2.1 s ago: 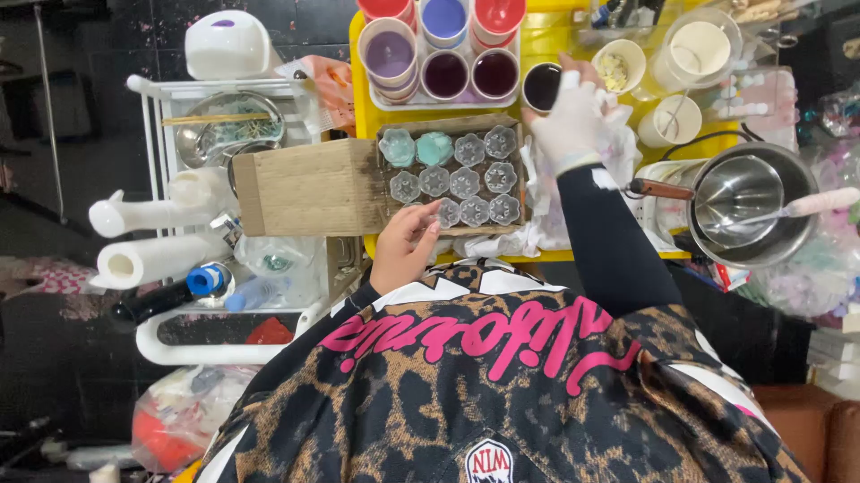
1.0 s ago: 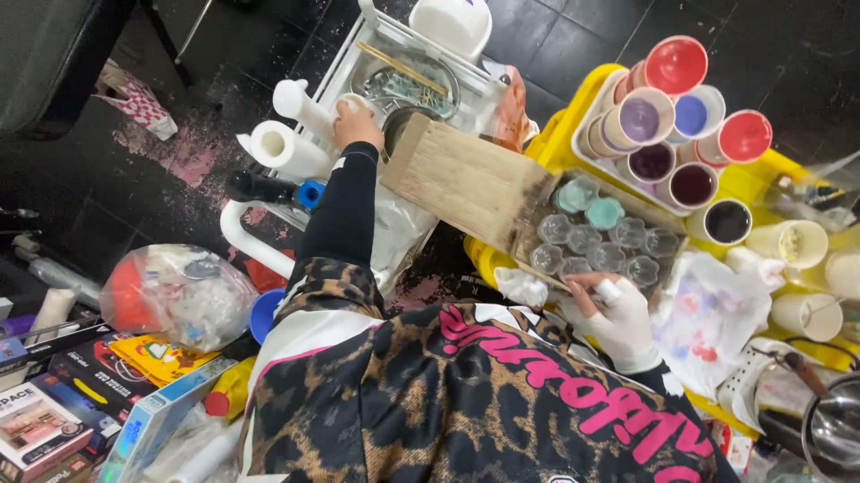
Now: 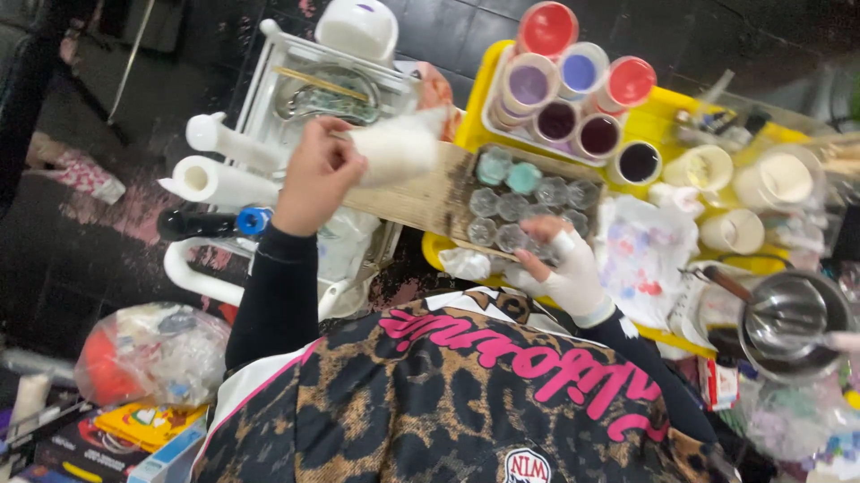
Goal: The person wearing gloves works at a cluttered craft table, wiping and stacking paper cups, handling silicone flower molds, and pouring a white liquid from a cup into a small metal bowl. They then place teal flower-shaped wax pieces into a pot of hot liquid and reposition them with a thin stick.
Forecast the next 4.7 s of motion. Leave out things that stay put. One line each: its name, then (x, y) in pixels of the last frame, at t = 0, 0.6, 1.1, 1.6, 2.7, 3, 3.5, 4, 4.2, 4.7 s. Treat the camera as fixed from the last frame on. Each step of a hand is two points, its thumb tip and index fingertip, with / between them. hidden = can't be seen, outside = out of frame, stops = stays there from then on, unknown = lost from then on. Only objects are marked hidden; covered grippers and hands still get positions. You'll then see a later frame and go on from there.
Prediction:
stack of white paper cups in plastic sleeve: (394, 150) (610, 267) (611, 249) (571, 248) (567, 226) (552, 217) (563, 228) (578, 233) (594, 235) (571, 220)
left hand: (359, 158)/(342, 129) (561, 229)/(572, 197) (583, 244)/(573, 193) (578, 280)/(580, 238) (579, 252)/(566, 202) (561, 236)/(552, 202) (566, 255)/(560, 207) (593, 256)/(567, 178) (598, 255)/(573, 180) (584, 243)/(563, 174)
right hand: (521, 254)/(523, 237) (611, 306)/(624, 261) (643, 283)/(618, 248) (575, 283)/(576, 253) (582, 276)/(571, 269) (581, 271)/(572, 256) (589, 270)/(566, 260) (591, 278)/(602, 239) (619, 291)/(609, 222) (579, 268)/(579, 286)

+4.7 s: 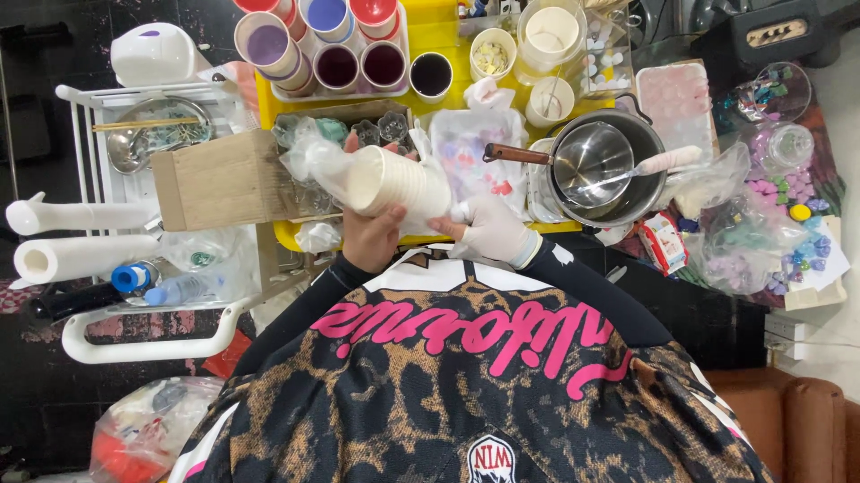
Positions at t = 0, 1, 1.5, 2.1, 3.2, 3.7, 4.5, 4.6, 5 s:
stack of white paper cups in plastic sleeve: (394, 185) (418, 198) (412, 203) (402, 199) (424, 194) (417, 191) (421, 185) (426, 194) (434, 207)
left hand: (406, 206)/(360, 144) (420, 214)/(358, 137) (417, 215)/(353, 145) (409, 233)/(403, 189) (410, 210)/(366, 135) (409, 213)/(398, 176) (441, 225)/(413, 164) (440, 236)/(419, 166) (434, 255)/(428, 159)
right hand: (436, 224)/(452, 239) (480, 217)/(475, 172) (482, 214)/(456, 200) (459, 240)/(458, 237) (453, 229)/(443, 216) (453, 224)/(436, 210) (463, 244)/(464, 174) (471, 222)/(478, 159) (457, 232)/(460, 221)

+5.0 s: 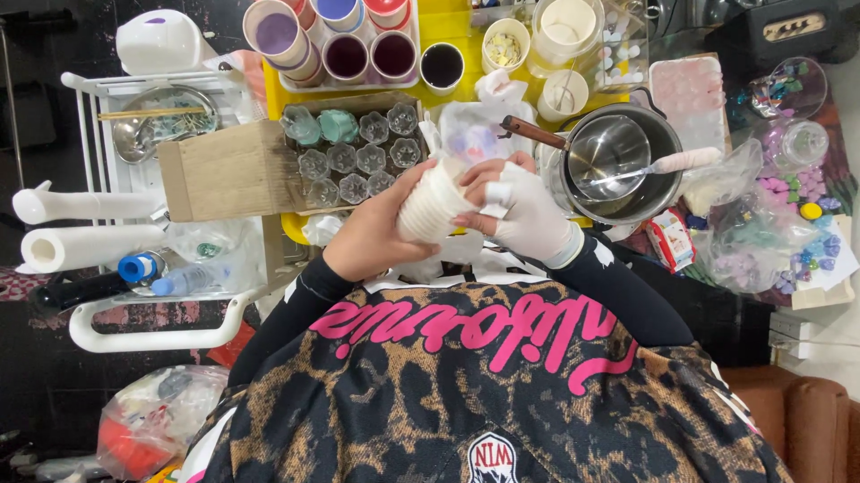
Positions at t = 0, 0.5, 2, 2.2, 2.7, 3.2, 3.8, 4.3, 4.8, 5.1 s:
stack of white paper cups in plastic sleeve: (435, 204) (365, 190) (455, 199) (459, 221) (467, 214) (464, 240) (428, 238) (465, 210) (449, 207) (452, 225)
single white paper cup: hidden (478, 181) hidden (488, 161) stops
left hand: (435, 253)/(430, 155) (379, 235)/(353, 143) (434, 181)/(459, 166) (439, 183)/(460, 172) (482, 240)/(459, 127) (479, 242)/(471, 219) (454, 179)/(453, 171) (468, 202)/(479, 147) (453, 207)/(462, 165) (464, 225)/(468, 164)
right hand: (458, 229)/(462, 218) (478, 204)/(480, 191) (449, 220)/(473, 122) (460, 204)/(461, 179) (490, 163)/(489, 162) (488, 165)/(513, 127) (442, 208)/(456, 183) (500, 146)/(511, 136) (469, 216)/(462, 152) (460, 181)/(486, 167)

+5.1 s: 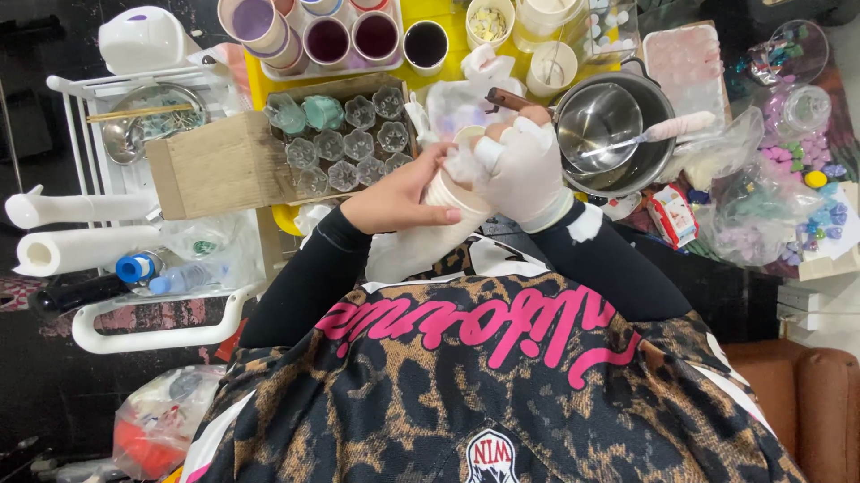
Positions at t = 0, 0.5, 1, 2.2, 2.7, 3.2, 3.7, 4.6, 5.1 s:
stack of white paper cups in plastic sleeve: (443, 212) (466, 204) (471, 208) (466, 173) (463, 206) (438, 194) (415, 203) (410, 223) (230, 191)
left hand: (456, 211)/(458, 147) (450, 236)/(472, 155) (472, 248)/(482, 179) (378, 144)/(404, 116) (449, 238)/(464, 151) (439, 241)/(443, 153) (435, 240)/(438, 140) (427, 249)/(420, 164) (282, 200)/(239, 196)
right hand: (450, 166)/(475, 150) (514, 104)/(491, 112) (471, 177)/(507, 136) (511, 149)/(516, 144) (464, 153)/(477, 127) (493, 195)/(463, 175) (437, 227)/(432, 205) (419, 225)/(438, 225) (441, 178)/(441, 165)

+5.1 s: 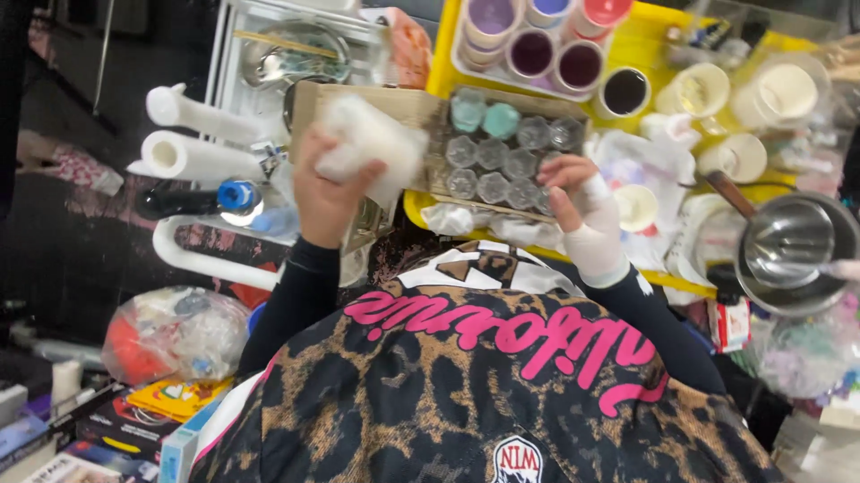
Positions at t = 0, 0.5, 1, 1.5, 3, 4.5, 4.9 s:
stack of white paper cups in plastic sleeve: (370, 145) (233, 116) (236, 125) (249, 102) stops
flower mold with teal wax: (501, 121) (501, 121) (501, 121) (501, 121) (504, 125) (643, 237) (648, 235)
clear flower mold: (468, 109) (468, 109) (468, 109) (468, 109) (444, 175) (504, 158) (473, 166)
left hand: (384, 167)/(346, 150) (261, 122)/(246, 117) (266, 131)/(249, 137) (457, 136)/(447, 82) (445, 200)/(427, 149) (484, 188)/(476, 135) (464, 193)/(449, 144)
right hand: (550, 197)/(552, 185) (574, 215)/(573, 214) (577, 227)/(573, 225) (584, 245)/(579, 245) (511, 147)/(497, 101) (621, 240)/(659, 223) (516, 128)/(531, 111)

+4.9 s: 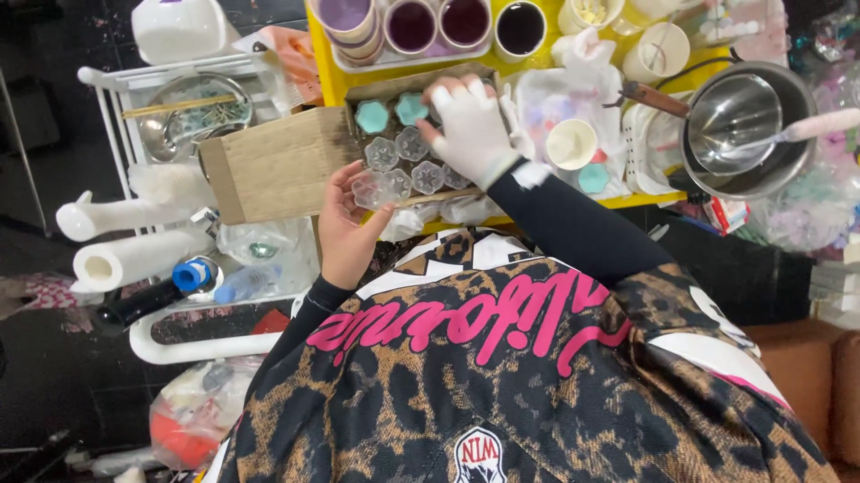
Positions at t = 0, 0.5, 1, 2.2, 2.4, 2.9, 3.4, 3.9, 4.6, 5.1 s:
single white paper cup: (571, 145) (571, 145) (571, 145) (571, 145) (571, 145) (571, 145) (571, 145) (571, 145) (593, 153) (570, 159)
flower mold with teal wax: (411, 109) (408, 113) (430, 116) (558, 113) stops
flower mold with teal wax: (372, 117) (372, 117) (372, 117) (372, 117) (367, 118) (405, 111) (494, 188) (572, 216) (642, 221) (627, 165)
clear flower mold: (372, 189) (367, 199) (373, 191) (366, 202) (357, 213) (344, 192) (395, 123) (414, 121) (459, 125) (459, 125)
left hand: (391, 208)/(360, 165) (385, 216)/(352, 174) (391, 209)/(361, 164) (386, 220)/(354, 179) (376, 228)/(342, 189) (366, 206)/(327, 163) (406, 142)/(385, 96) (423, 137)/(400, 105) (588, 192)/(607, 179) (559, 187)/(565, 184)
right hand: (420, 126)/(428, 104) (401, 126)/(417, 90) (421, 136)/(438, 105) (376, 128)/(394, 112) (362, 135)/(382, 104) (395, 119)/(429, 100) (491, 202)/(526, 187) (556, 227)/(588, 212) (626, 242)/(645, 229) (610, 198)/(614, 186)

